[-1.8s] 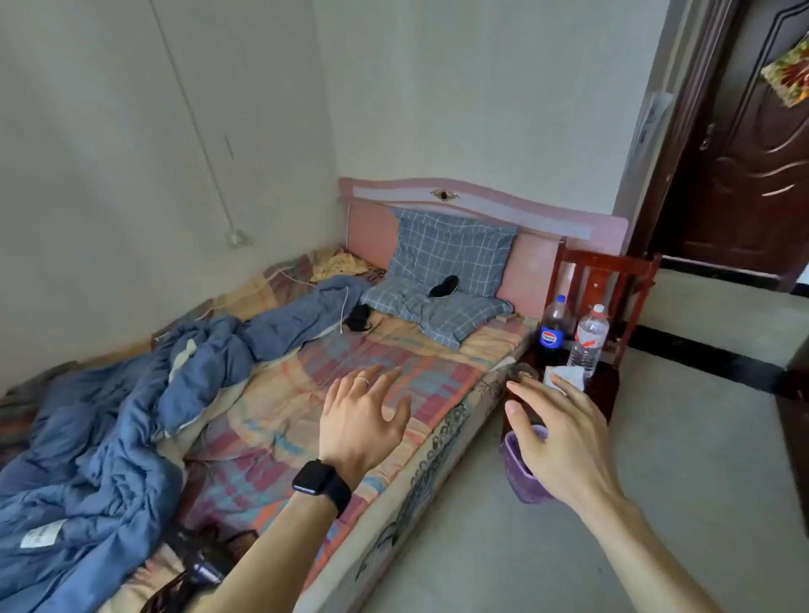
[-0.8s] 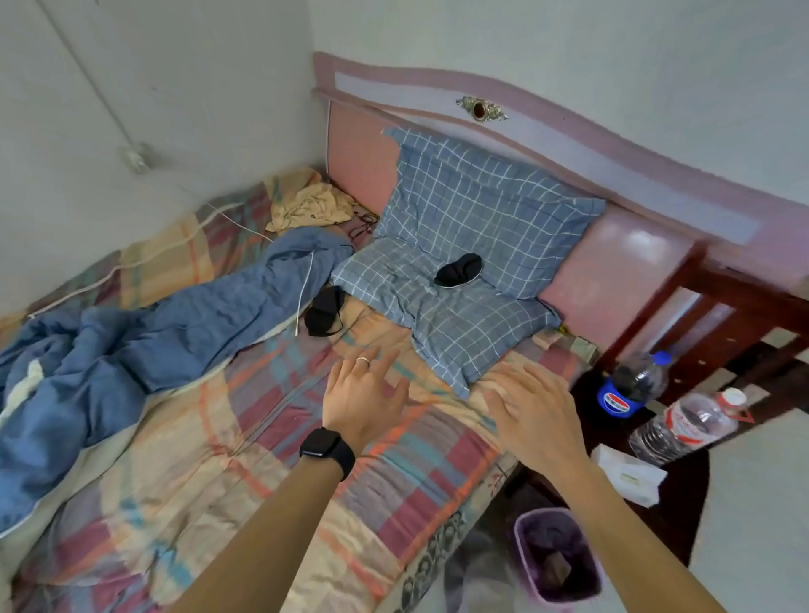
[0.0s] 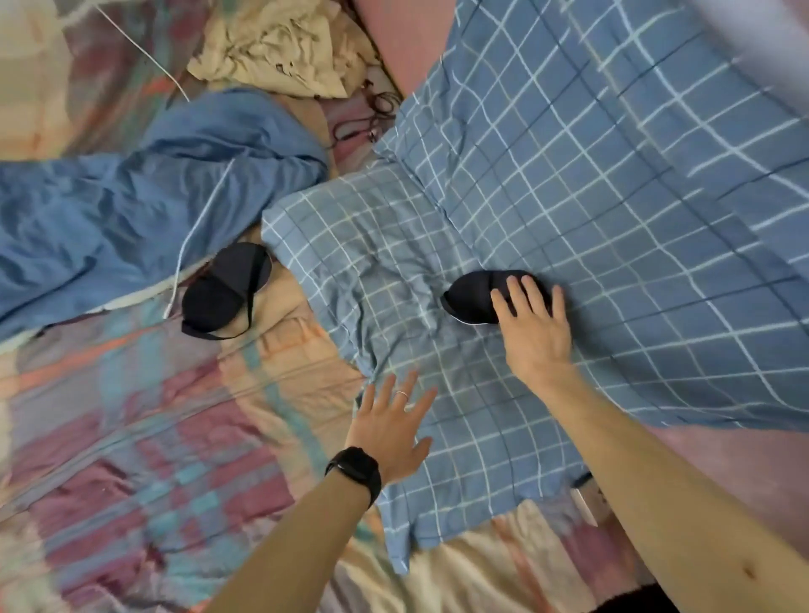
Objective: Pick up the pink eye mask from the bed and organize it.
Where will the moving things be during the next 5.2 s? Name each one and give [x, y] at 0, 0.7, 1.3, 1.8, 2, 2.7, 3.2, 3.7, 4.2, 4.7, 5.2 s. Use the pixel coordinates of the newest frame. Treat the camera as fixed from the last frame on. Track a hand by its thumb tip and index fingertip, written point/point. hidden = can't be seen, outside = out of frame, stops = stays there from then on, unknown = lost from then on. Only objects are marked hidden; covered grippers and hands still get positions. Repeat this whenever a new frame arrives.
pink eye mask with black back and strap: [493, 297] [342, 522] outside hidden hidden hidden hidden hidden hidden hidden hidden
left hand: [430, 434]/[431, 383] [336, 517]/[322, 440] unknown
right hand: [517, 341]/[502, 289] [372, 501]/[365, 486] outside unknown

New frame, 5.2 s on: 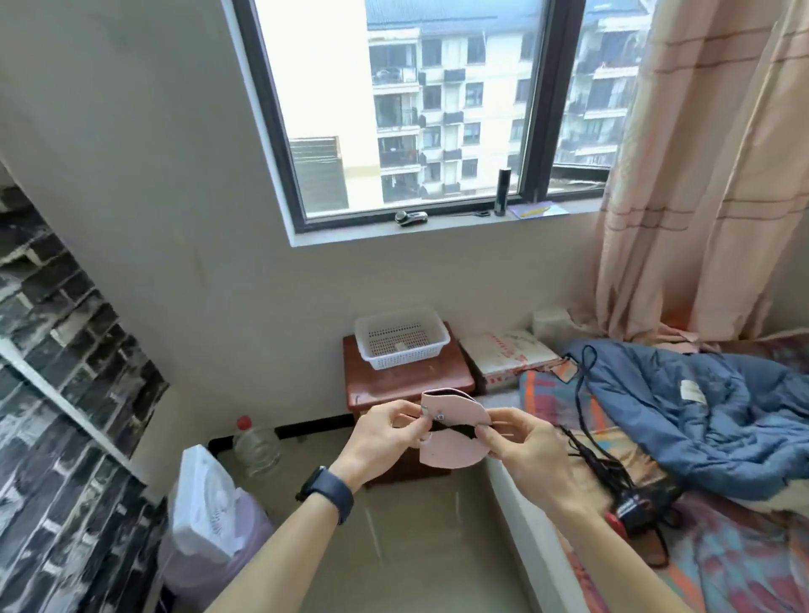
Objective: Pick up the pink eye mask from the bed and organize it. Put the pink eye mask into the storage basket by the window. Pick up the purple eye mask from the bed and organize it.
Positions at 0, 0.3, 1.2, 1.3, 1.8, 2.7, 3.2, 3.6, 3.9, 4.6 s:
pink eye mask with black back and strap: [453, 428] [420, 364] [395, 316] [390, 312] [380, 332] [370, 335] [372, 333] [372, 333] hidden hidden
left hand: [434, 419]/[432, 419] [354, 372]/[357, 363] [344, 339]/[342, 335] [347, 336]/[343, 332] [362, 337]/[350, 326] [354, 337]/[346, 324] [360, 327]/[351, 315] [426, 287]/[430, 275] [546, 304]/[566, 283] outside
right hand: [478, 428]/[474, 416] [436, 369]/[430, 361] [404, 318]/[402, 318] [399, 314]/[397, 314] [390, 332]/[391, 331] [381, 329]/[382, 332] [388, 315]/[390, 316] [453, 282]/[459, 280] [578, 315]/[596, 310] unknown

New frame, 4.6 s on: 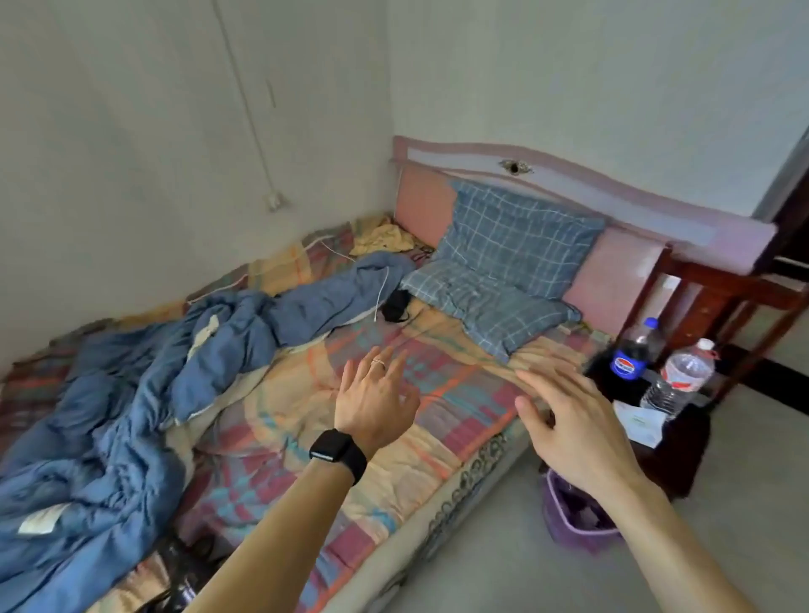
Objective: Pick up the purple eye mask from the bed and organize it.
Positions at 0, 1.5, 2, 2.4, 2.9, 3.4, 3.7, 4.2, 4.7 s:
purple eye mask with black back and strap: [396, 305] [396, 305] [396, 305] [417, 301] [440, 310] [400, 332] [355, 331] [328, 322] [340, 321]
left hand: [415, 385]/[403, 348] [417, 313]/[405, 308] [395, 309]/[382, 314] [412, 299]/[414, 302] [422, 302]/[424, 300] [394, 317]/[381, 310] [348, 317]/[345, 315] [322, 305]/[321, 299] [332, 304]/[336, 296]
right hand: [523, 403]/[522, 375] [456, 293]/[454, 290] [452, 312]/[449, 304] [441, 299]/[444, 296] [444, 294]/[452, 281] [405, 313]/[395, 313] [397, 319]/[413, 317] [399, 280]/[390, 278] [374, 291]/[369, 292]

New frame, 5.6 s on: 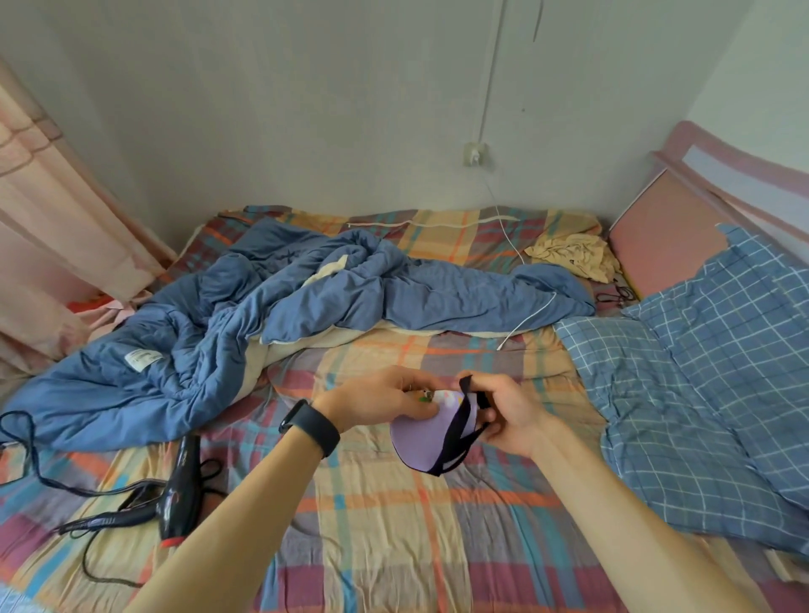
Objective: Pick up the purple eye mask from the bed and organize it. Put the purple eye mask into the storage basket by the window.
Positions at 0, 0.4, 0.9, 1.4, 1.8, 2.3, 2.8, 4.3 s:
purple eye mask with black back and strap: [432, 431] [411, 401] [339, 441] outside outside hidden outside outside
left hand: [438, 407]/[449, 402] [396, 400]/[400, 395] [314, 443]/[311, 438] outside outside unknown
right hand: [459, 388]/[469, 389] [416, 452]/[419, 444] [376, 446]/[356, 453] outside outside outside outside outside

